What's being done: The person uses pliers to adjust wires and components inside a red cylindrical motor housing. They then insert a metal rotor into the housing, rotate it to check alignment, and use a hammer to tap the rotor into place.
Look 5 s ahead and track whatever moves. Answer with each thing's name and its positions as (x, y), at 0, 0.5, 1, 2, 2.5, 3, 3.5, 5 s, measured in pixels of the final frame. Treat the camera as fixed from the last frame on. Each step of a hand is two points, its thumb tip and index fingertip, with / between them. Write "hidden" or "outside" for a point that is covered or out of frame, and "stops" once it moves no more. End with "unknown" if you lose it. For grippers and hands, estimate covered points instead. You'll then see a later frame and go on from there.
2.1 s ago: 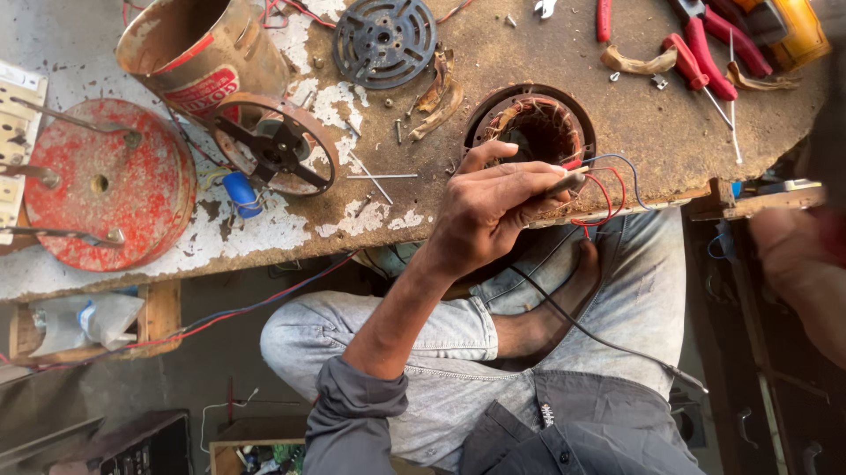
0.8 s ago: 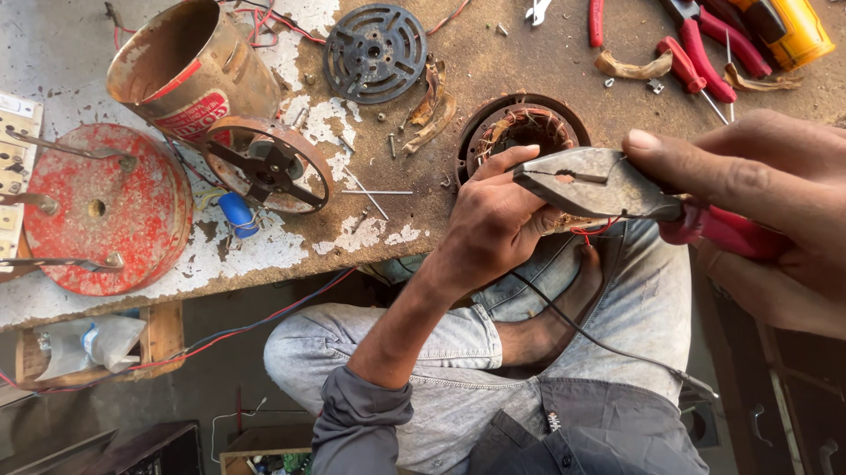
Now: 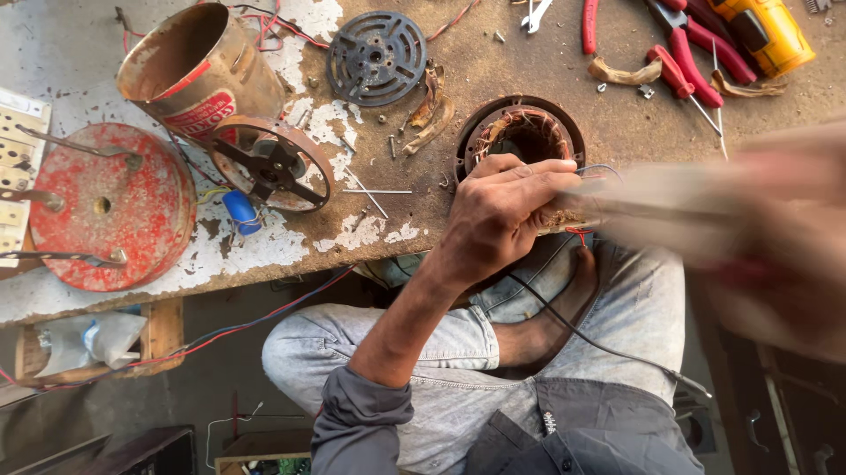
red-handled combination pliers: (734, 218) (827, 180) (815, 175) outside outside (619, 47) outside (680, 92)
metal punch rod: (558, 194) (535, 140) (547, 60) (552, 77) (554, 84) (557, 80) (555, 83) (593, 118)
left hand: (566, 206)/(576, 184) (565, 160)/(578, 148) (560, 90)/(565, 82) (555, 102)/(556, 89) (561, 102)/(563, 88) (561, 100)/(565, 88) (562, 107)/(565, 97) (593, 140)/(599, 128)
right hand: (666, 227)/(600, 168) (767, 215)/(842, 103) (766, 213)/(826, 107) (682, 73)/outside (691, 30)/outside (676, 93)/(651, 28) (672, 67)/outside (709, 119)/outside

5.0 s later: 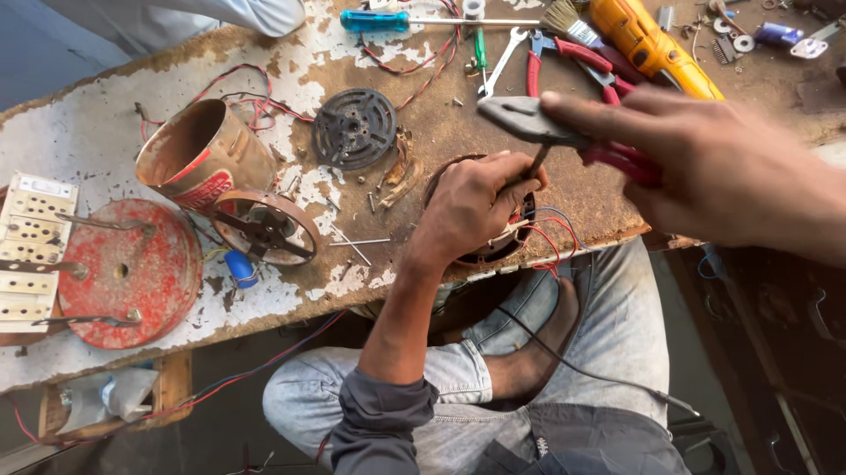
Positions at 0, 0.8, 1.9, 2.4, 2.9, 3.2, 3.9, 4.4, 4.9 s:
red-handled combination pliers: (592, 142) (625, 154) (626, 141) (710, 72) (629, 144) (625, 151) (615, 168) (609, 180) (595, 131)
metal punch rod: (535, 165) (513, 172) (528, 177) (535, 184) (535, 187) (536, 191) (421, 232) (455, 213) (453, 223)
left hand: (537, 182)/(541, 172) (527, 177)/(527, 170) (539, 191)/(534, 180) (534, 204)/(536, 194) (535, 205)/(537, 195) (534, 207)/(537, 196) (448, 250)/(452, 239) (467, 234)/(468, 221) (459, 235)/(457, 224)
right hand: (619, 162)/(593, 65) (604, 163)/(627, 103) (620, 166)/(624, 99) (608, 144)/(560, 116) (647, 180)/(598, 147) (667, 174)/(623, 149) (679, 186)/(694, 144) (608, 206)/(589, 144) (531, 219)/(455, 190)

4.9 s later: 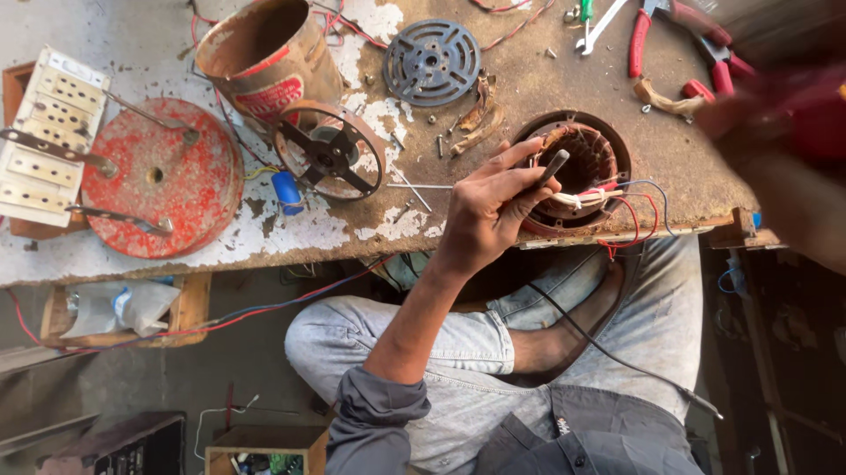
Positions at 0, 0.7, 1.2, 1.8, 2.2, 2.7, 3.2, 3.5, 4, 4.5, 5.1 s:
red-handled combination pliers: (800, 86) (690, 143) (630, 174) (651, 151) (836, 179) (674, 171) (665, 170) (798, 84) (729, 96) (647, 111) (820, 123)
metal punch rod: (545, 175) (559, 174) (561, 183) (557, 177) (476, 143) (493, 138) (541, 149) (554, 148) (553, 144) (553, 145) (516, 127)
left hand: (548, 191)/(549, 178) (559, 191)/(562, 179) (555, 193)/(558, 177) (558, 193)/(562, 179) (505, 159)/(519, 152) (515, 156)/(527, 146) (549, 159)/(551, 139) (551, 158)/(555, 138) (548, 160)/(552, 141) (548, 159)/(551, 142) (535, 152)/(545, 139)
right hand: (655, 184)/(587, 131) (641, 196)/(595, 142) (640, 189)/(607, 133) (667, 203)/(668, 147) (734, 222)/(780, 184) (630, 210)/(673, 135) (631, 215)/(669, 132) (722, 171)/(741, 75) (625, 187)/(573, 94) (645, 187)/(599, 105) (763, 202)/(769, 104)

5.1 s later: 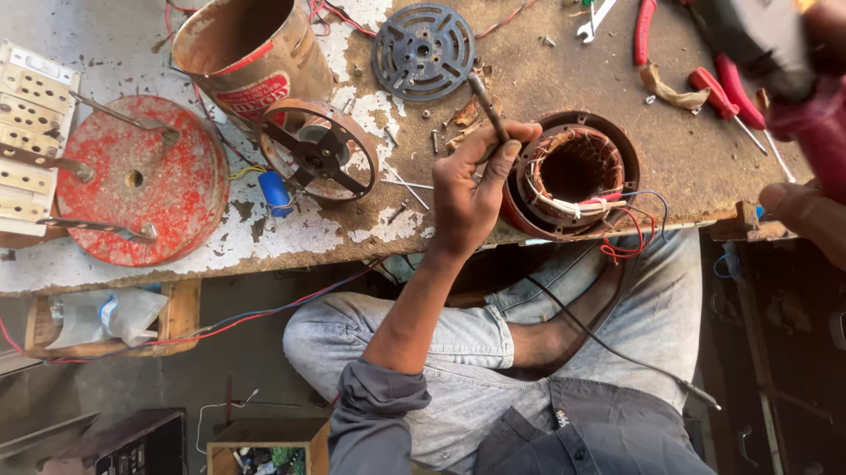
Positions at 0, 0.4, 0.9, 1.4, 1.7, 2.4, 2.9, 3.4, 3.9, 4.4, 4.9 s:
red-handled combination pliers: (800, 103) (694, 154) (608, 141) (788, 125) (718, 144) (644, 175) (609, 183) (689, 37) (523, 144) (678, 72) (560, 151)
metal punch rod: (494, 121) (500, 156) (519, 179) (533, 163) (495, 167) (456, 126) (453, 150) (487, 147) (487, 164) (451, 148) (483, 162)
red cylindrical motor housing with copper windings: (572, 175) (572, 175) (572, 175) (572, 175) (572, 175) (544, 174) (518, 153) stops
left hand: (515, 147)/(525, 132) (515, 171)/(521, 156) (523, 181)/(525, 164) (526, 183)/(527, 161) (513, 176)/(521, 163) (467, 131)/(483, 122) (472, 165)/(478, 155) (489, 164)/(486, 145) (492, 169)/(487, 152) (471, 162)/(474, 150) (493, 171)/(490, 155)
right hand: (746, 185)/(748, 86) (715, 208)/(701, 92) (655, 199)/(573, 117) (666, 206)/(633, 121) (688, 208)/(696, 78) (599, 244)/(624, 160) (576, 257)/(602, 166) (637, 157)/(609, 64) (595, 181)/(516, 107) (646, 171)/(619, 22) (629, 196)/(541, 109)

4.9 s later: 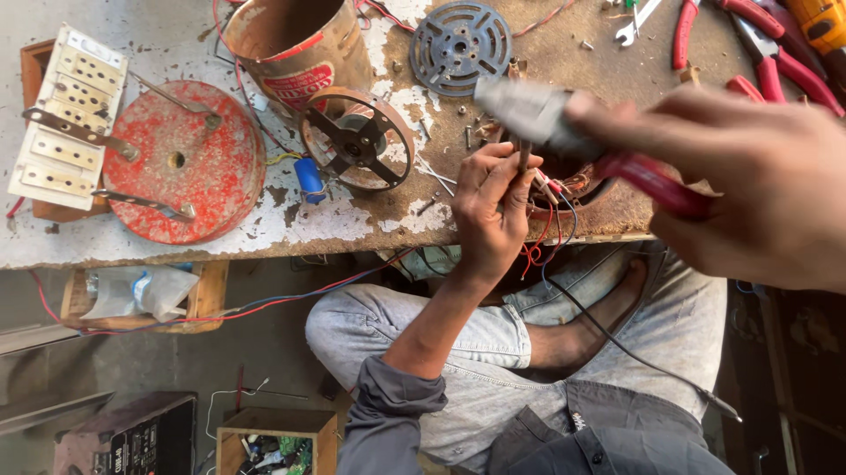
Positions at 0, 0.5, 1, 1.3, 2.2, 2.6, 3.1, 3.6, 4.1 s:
red-handled combination pliers: (608, 152) (626, 150) (658, 125) (683, 107) (794, 166) (801, 180) (728, 49) (791, 60) outside
metal punch rod: (524, 161) (527, 163) (536, 162) (536, 165) (519, 99) (601, 99) (615, 114) (620, 120) (618, 127)
left hand: (533, 170)/(531, 155) (538, 173)/(536, 156) (537, 172)/(534, 155) (542, 173)/(538, 155) (569, 126)/(575, 111) (613, 126)/(612, 114) (620, 135)/(616, 118) (622, 141)/(619, 120) (624, 142)/(618, 128)
right hand: (675, 201)/(593, 109) (656, 192)/(573, 115) (716, 179)/(661, 91) (688, 173)/(645, 45) (805, 208)/(812, 105) (817, 226)/(835, 131) (766, 134)/(730, 33) (803, 108)/outside (828, 108)/outside

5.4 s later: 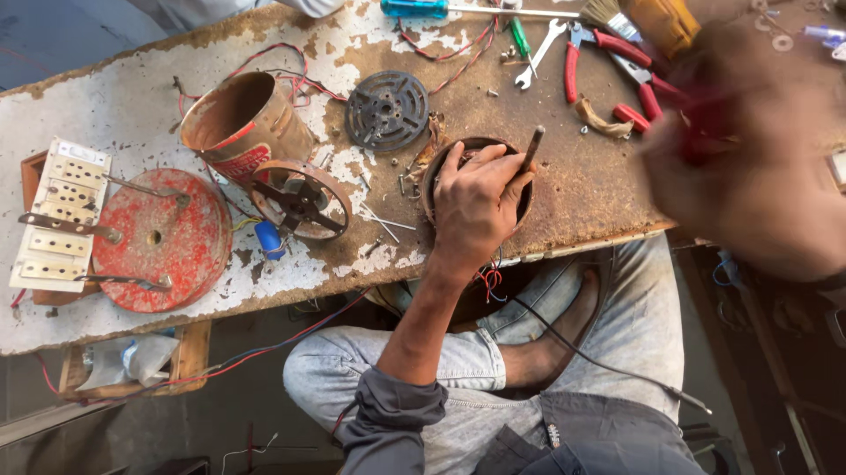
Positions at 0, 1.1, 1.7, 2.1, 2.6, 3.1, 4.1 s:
red-handled combination pliers: (701, 112) (564, 151) (553, 146) (655, 120) (606, 140) (574, 112) (568, 92)
metal punch rod: (529, 156) (530, 166) (528, 165) (491, 139) (510, 145) (516, 145) (490, 130)
left hand: (531, 175)/(526, 158) (530, 177)/(527, 160) (528, 181)/(525, 165) (514, 157)/(517, 149) (518, 157)/(515, 145) (517, 160)/(513, 148) (497, 148)/(495, 137)
right hand: (633, 138)/(631, 75) (631, 183)/(584, 101) (639, 177)/(604, 131) (634, 193)/(661, 83) (612, 196)/(619, 103) (633, 145)/(562, 81) (617, 143)/(576, 53)

